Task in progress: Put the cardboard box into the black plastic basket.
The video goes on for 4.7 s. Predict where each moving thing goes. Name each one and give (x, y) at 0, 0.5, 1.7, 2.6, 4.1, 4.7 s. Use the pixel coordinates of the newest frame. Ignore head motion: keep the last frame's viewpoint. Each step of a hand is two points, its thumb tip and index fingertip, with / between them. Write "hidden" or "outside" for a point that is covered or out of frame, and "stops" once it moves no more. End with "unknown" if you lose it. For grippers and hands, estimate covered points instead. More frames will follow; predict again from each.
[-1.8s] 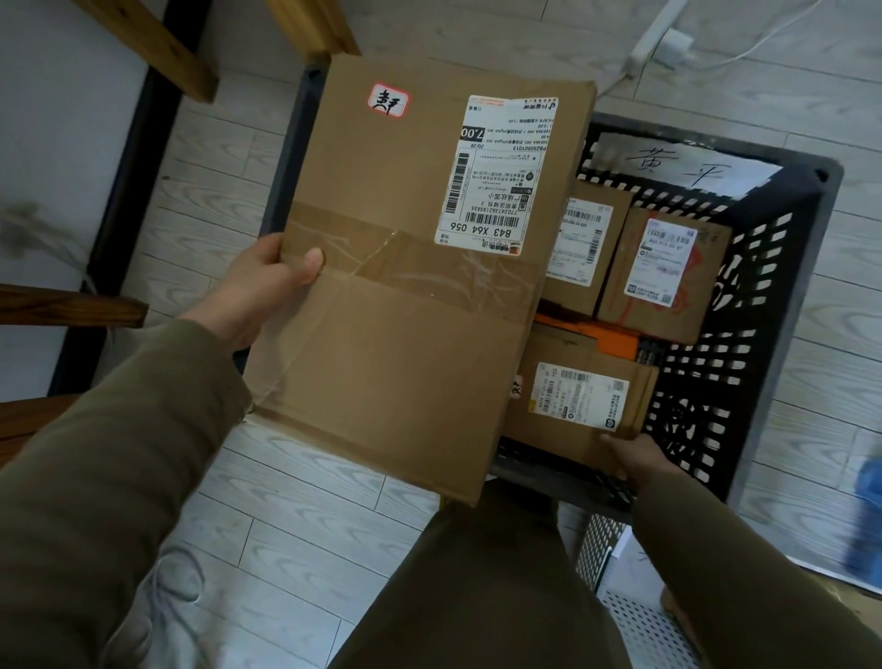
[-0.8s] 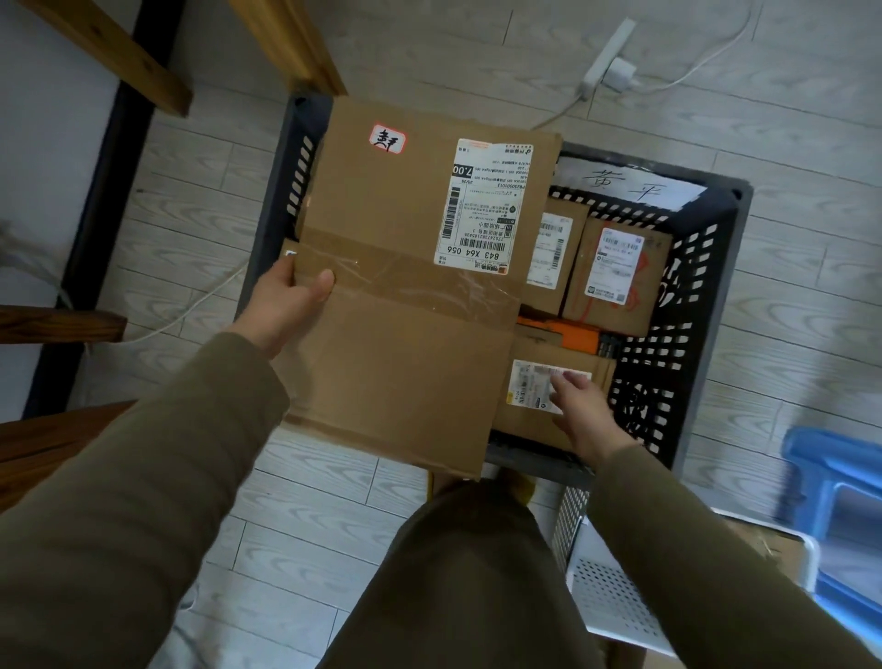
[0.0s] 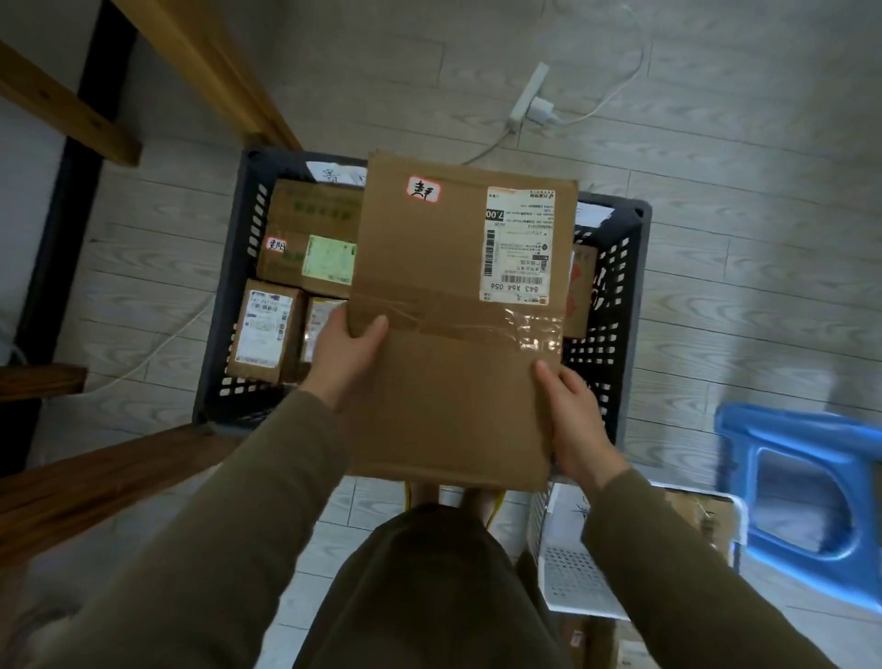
cardboard box with clear tape and red-edged sticker: (458, 324) (537, 320) (527, 332) (527, 332) (536, 277) (550, 283)
left hand: (382, 311)/(364, 302) (468, 317)/(452, 300) (464, 340)/(447, 325) (471, 347)/(450, 331) (478, 285)/(446, 273) (448, 261)/(409, 251)
right hand: (536, 364)/(531, 361) (596, 360)/(597, 357) (586, 374)/(588, 369) (587, 378)/(589, 374) (598, 316)/(612, 314) (609, 267)/(605, 268)

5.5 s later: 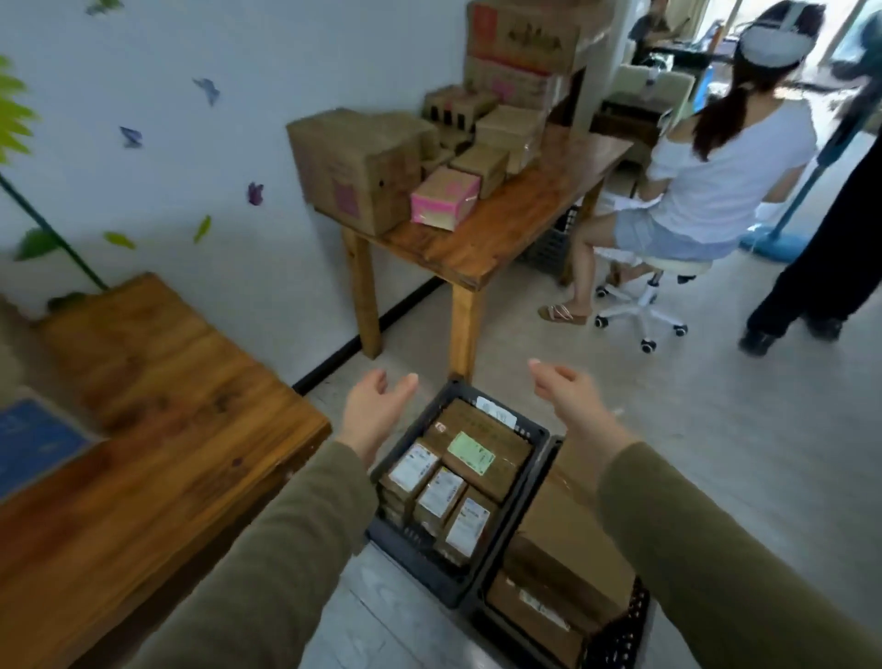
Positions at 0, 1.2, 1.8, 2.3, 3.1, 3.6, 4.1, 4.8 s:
cardboard box with blue tape: (34, 403) (34, 403) outside (15, 420) (45, 370) (25, 336) (81, 320) (35, 367)
left hand: (415, 372)/(379, 364) outside outside outside outside outside outside outside
right hand: (527, 356)/(533, 366) outside outside/(16, 348) outside/(20, 373) (64, 350)/(86, 358) outside outside outside

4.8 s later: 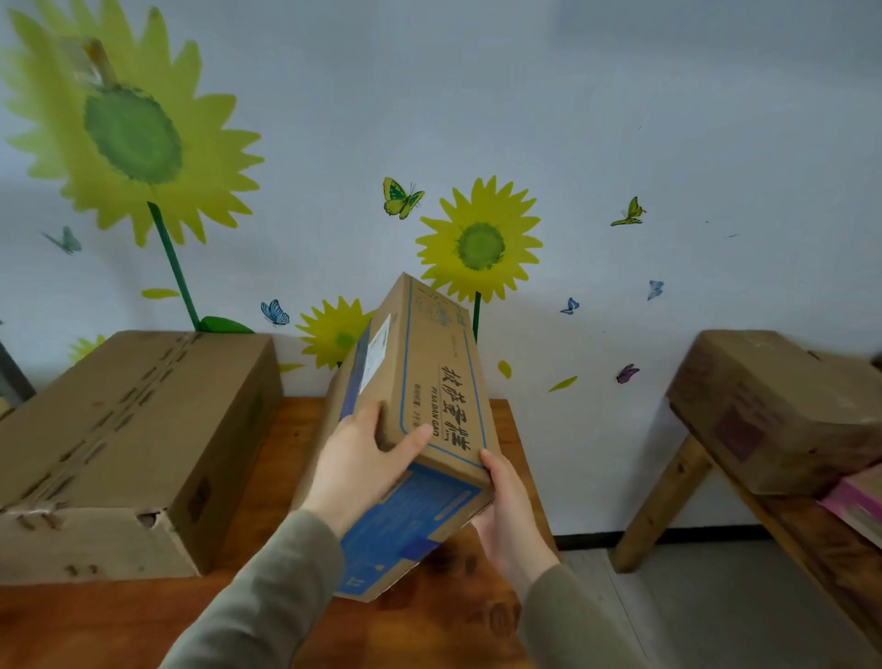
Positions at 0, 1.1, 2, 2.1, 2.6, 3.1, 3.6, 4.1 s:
cardboard box with blue tape: (402, 430) (410, 435) (423, 456) (423, 456) (425, 456) (425, 425) (410, 390) (391, 412)
left hand: (434, 424)/(404, 410) (441, 479)/(455, 453) (438, 478)/(439, 461) (394, 447)/(388, 430) (353, 438)/(330, 443) (335, 445)/(321, 444) (300, 422)/(302, 421) (267, 416)/(267, 403)
right hand: (478, 450)/(462, 439) (499, 444)/(494, 433) (510, 479)/(507, 485) (505, 466)/(506, 468) (498, 452)/(502, 455) (507, 439)/(511, 428) (512, 408)/(518, 389) (507, 440)/(515, 421)

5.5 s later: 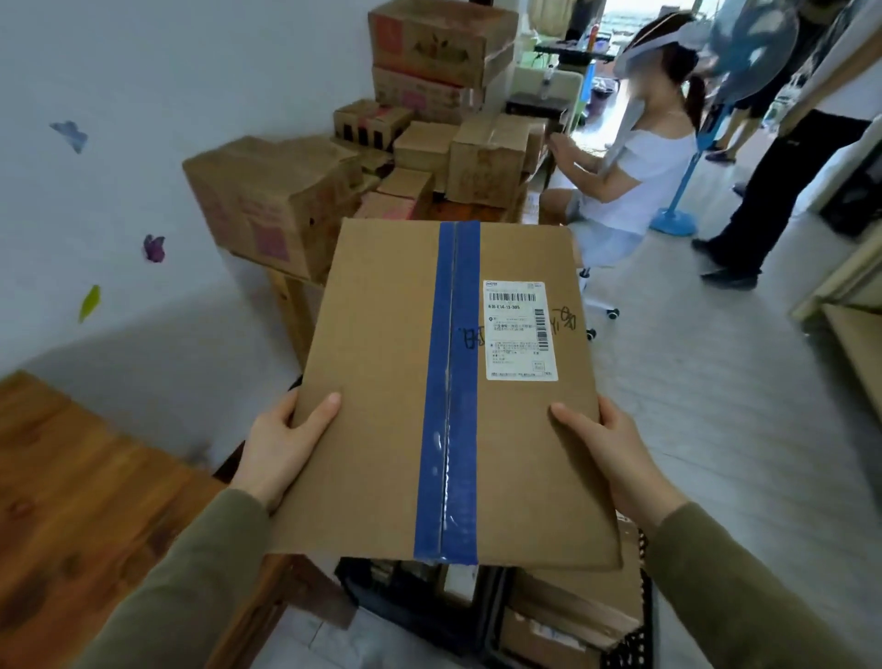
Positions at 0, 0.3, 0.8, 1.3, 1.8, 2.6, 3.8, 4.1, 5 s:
cardboard box with blue tape: (449, 386) (473, 385) (469, 417) (447, 468) (443, 501) (445, 502) (448, 504) (445, 497) (418, 478)
left hand: (340, 392)/(331, 387) (384, 371)/(377, 370) (398, 398)/(388, 398) (388, 456)/(378, 451) (388, 490)/(380, 483) (392, 492)/(384, 486) (395, 491)/(385, 490) (399, 475)/(387, 475) (378, 400)/(358, 406)
right hand: (552, 402)/(559, 390) (561, 405)/(567, 401) (532, 430)/(538, 431) (495, 487)/(501, 486) (484, 525)/(493, 525) (488, 529)/(496, 528) (486, 527)/(496, 535) (488, 508)/(501, 518) (439, 394)/(457, 407)

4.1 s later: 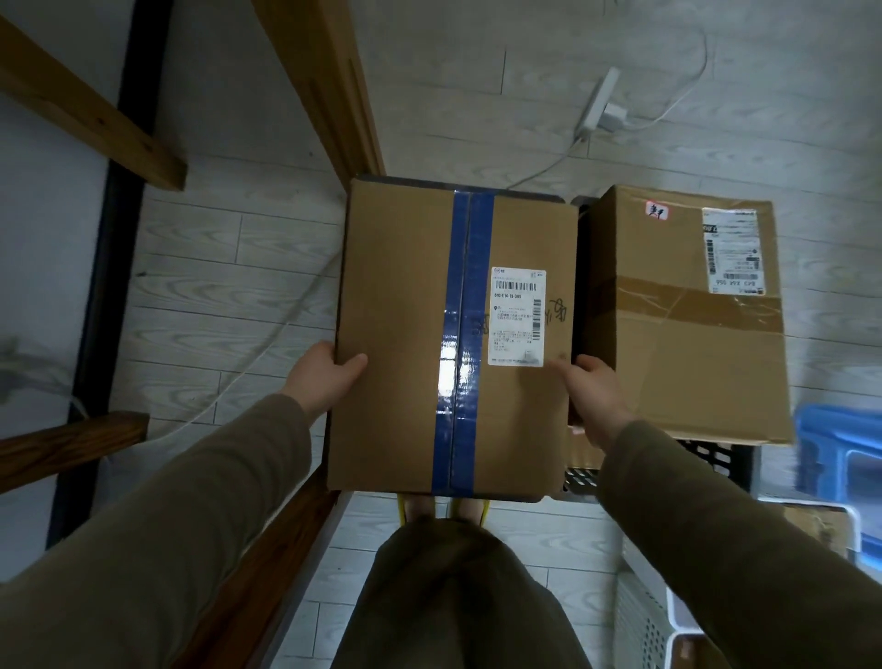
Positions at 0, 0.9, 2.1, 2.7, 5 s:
cardboard box with blue tape: (455, 338) (455, 609) hidden hidden hidden
left hand: (364, 350)/(339, 344) outside/(31, 426) unknown
right hand: (548, 358)/(563, 355) (485, 308)/(538, 264) unknown

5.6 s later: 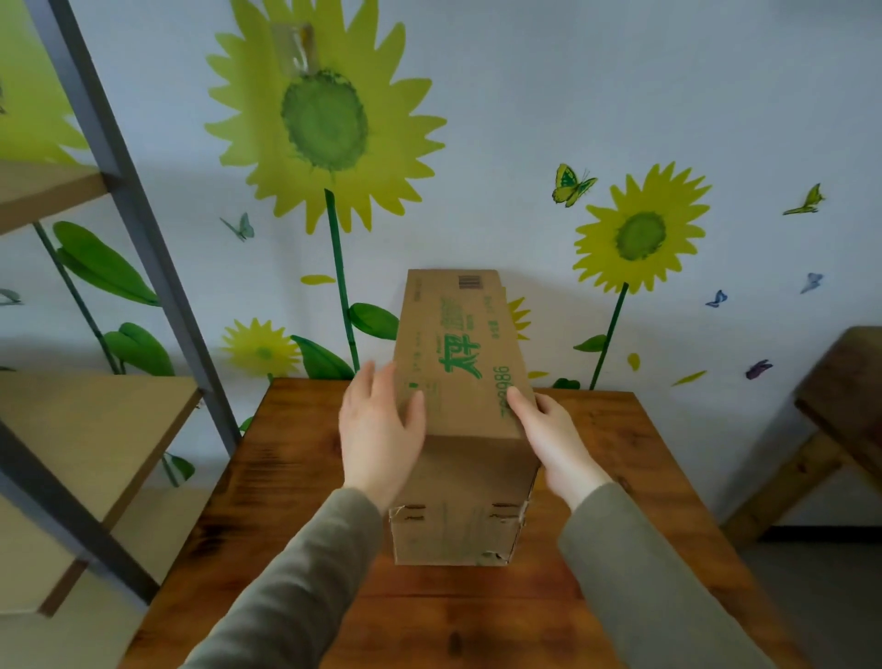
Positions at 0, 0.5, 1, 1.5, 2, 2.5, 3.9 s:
cardboard box with green print: (459, 411) (421, 410) (421, 419) (428, 437) (430, 441) (435, 440) (490, 450)
left hand: (418, 391)/(389, 361) (431, 389)/(401, 365) (526, 457)/(477, 386) (516, 507)/(510, 468) (503, 488)/(490, 451) (367, 416)/(334, 414) (394, 437)/(384, 425)
right hand: (509, 385)/(508, 389) (509, 408)/(495, 410) (546, 436)/(545, 433) (525, 417)/(511, 430) (522, 450)/(528, 450) (510, 427)/(512, 431) (584, 464)/(598, 452)

